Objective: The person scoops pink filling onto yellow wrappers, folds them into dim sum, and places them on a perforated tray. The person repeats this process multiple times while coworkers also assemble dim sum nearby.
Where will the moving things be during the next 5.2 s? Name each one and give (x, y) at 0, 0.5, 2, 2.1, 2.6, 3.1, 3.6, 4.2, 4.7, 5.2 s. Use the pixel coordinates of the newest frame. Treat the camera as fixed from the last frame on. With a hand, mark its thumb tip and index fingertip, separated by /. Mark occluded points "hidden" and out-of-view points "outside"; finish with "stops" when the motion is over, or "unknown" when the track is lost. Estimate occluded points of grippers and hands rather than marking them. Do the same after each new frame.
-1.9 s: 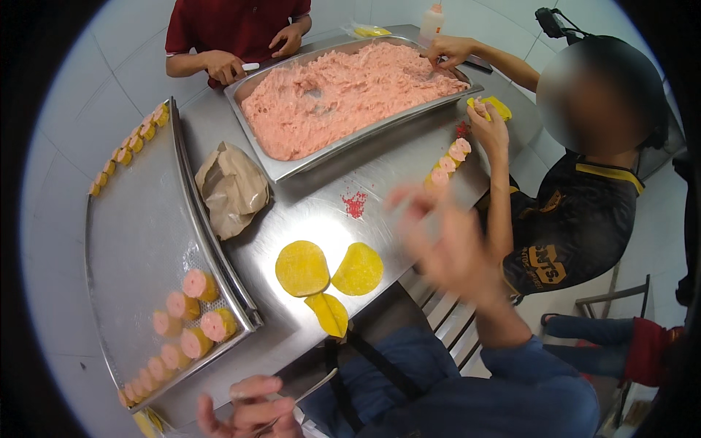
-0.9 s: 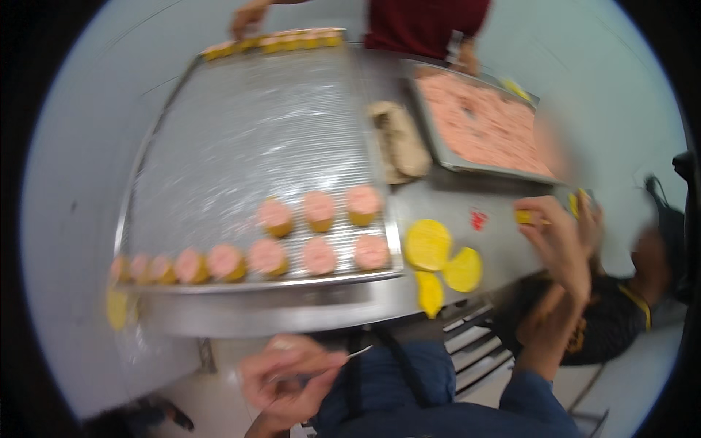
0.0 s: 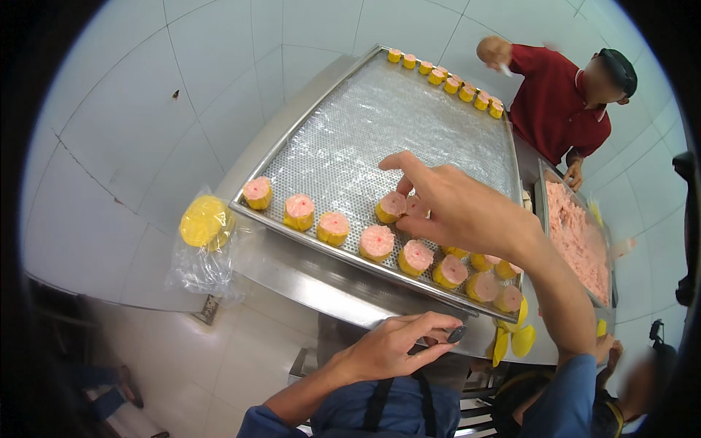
small metal spatula: (449, 336) (451, 336) (443, 333) (436, 332) (396, 324) (415, 327) (453, 324) (459, 328) (462, 329) (456, 326)
yellow dim sum with pink filling: (417, 208) (421, 222) stops
yellow dim sum with pink filling: (581, 330) (581, 330) (581, 330) (581, 330) (576, 326) (566, 325) (482, 179) (313, 175) stops
yellow dim sum with pink filling: (588, 328) (588, 328) (588, 328) (588, 328) (583, 326) (570, 292) (506, 184) (341, 178) (344, 186) (344, 189)
left hand: (445, 351)/(455, 321) (446, 350)/(456, 321) (443, 345)/(447, 320) (435, 345)/(438, 321) (401, 335)/(404, 308) (417, 342)/(417, 319) (444, 341)/(450, 315) (447, 340)/(458, 313) stops
right hand: (406, 225)/(392, 170) (431, 231)/(408, 175) (522, 212)/(506, 175) (573, 233)/(569, 201) (584, 332)/(586, 316) (564, 334)/(569, 316) (497, 210)/(485, 161) (336, 191)/(315, 152) (356, 196)/(320, 141) (362, 201)/(321, 140)

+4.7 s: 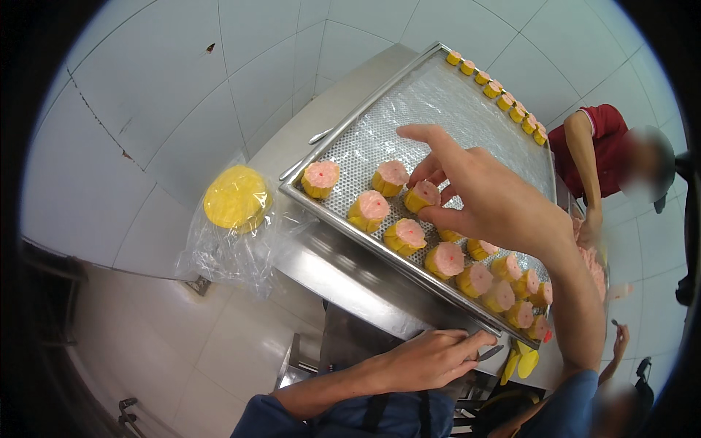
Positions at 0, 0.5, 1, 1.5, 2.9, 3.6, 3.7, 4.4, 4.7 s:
small metal spatula: (489, 353) (484, 349) (497, 367) (542, 366) (548, 353) (547, 351) (544, 352) (589, 294) (577, 294)
round yellow wrapper: (528, 364) (528, 364) (528, 364) (528, 364) (528, 364) (546, 360) (547, 363) (519, 356) (516, 353)
left hand: (474, 363)/(489, 339) (473, 362)/(486, 338) (488, 383)/(500, 349) (538, 390)/(551, 364) (521, 345)/(528, 339) (537, 360)/(538, 354) (541, 359)/(540, 354) (520, 347)/(520, 340) (516, 343)/(519, 340)
right hand: (428, 209)/(405, 141) (432, 216)/(408, 140) (545, 385)/(560, 350) (533, 384)/(531, 375) (541, 369)/(541, 361) (541, 365)/(539, 359) (539, 365)/(537, 359) (592, 316)/(592, 306) (584, 298)/(579, 299)

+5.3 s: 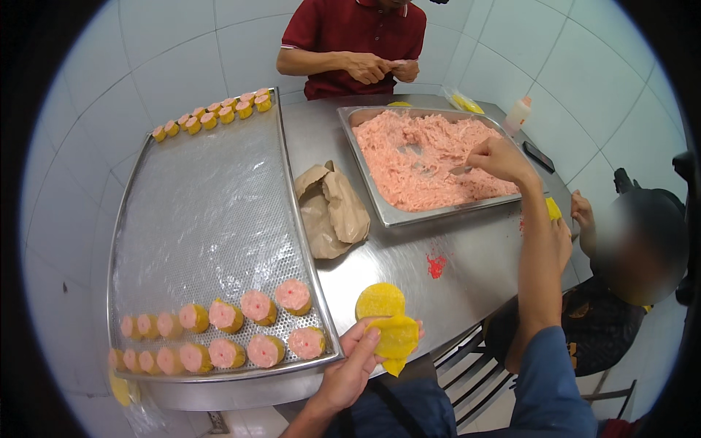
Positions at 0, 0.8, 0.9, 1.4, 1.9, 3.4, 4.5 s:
small metal spatula: (464, 169) (444, 163) (442, 168) (446, 160) (451, 312) (430, 430) (445, 421)
round yellow wrapper: (393, 336) (395, 339) (395, 338) (394, 339) (399, 359) outside outside
left hand: (376, 330)/(395, 314) (378, 333)/(396, 318) (375, 332)/(393, 317) (383, 338)/(395, 317) (374, 351)/(393, 320) outside/(391, 424) outside
right hand: (474, 162)/(477, 166) (447, 160)/(445, 167) (447, 160)/(444, 168) (445, 153)/(440, 162) (474, 321)/(453, 306) outside/(425, 429) (443, 428)/(440, 429)

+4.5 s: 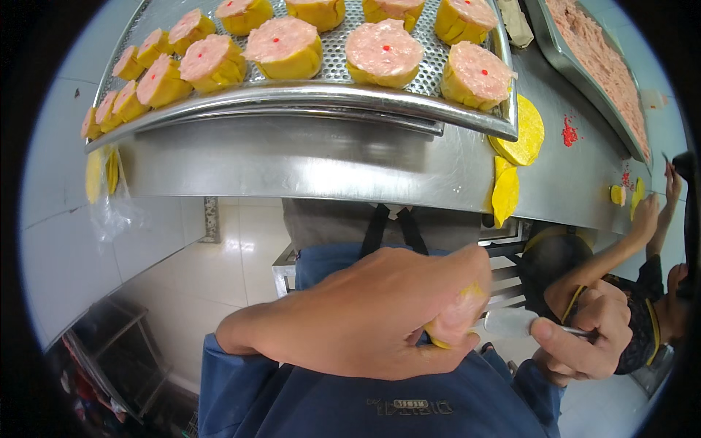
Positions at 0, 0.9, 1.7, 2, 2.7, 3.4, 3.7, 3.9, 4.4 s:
small metal spatula: (531, 325) (526, 337) (509, 340) (524, 345) (502, 338) (518, 331) (507, 331) (539, 299) (592, 56)
round yellow wrapper: (456, 318) (447, 345) (458, 351) (451, 341) (448, 351) (445, 344) (455, 347) (428, 312) (374, 282)
left hand: (476, 352)/(453, 319) (470, 353)/(462, 329) (487, 363)/(476, 330) (481, 370)/(460, 339) (479, 356)/(461, 324) (468, 367)/(449, 339) (482, 358)/(462, 333) (463, 334)/(427, 313) (436, 307)/(408, 296)
right hand: (513, 333)/(533, 335) (520, 349)/(527, 351) (509, 362)/(512, 348) (514, 361)/(523, 361) (497, 362)/(507, 349) (512, 347)/(521, 339) (504, 345)/(513, 340) (529, 316)/(542, 304) (605, 64)/(599, 64)

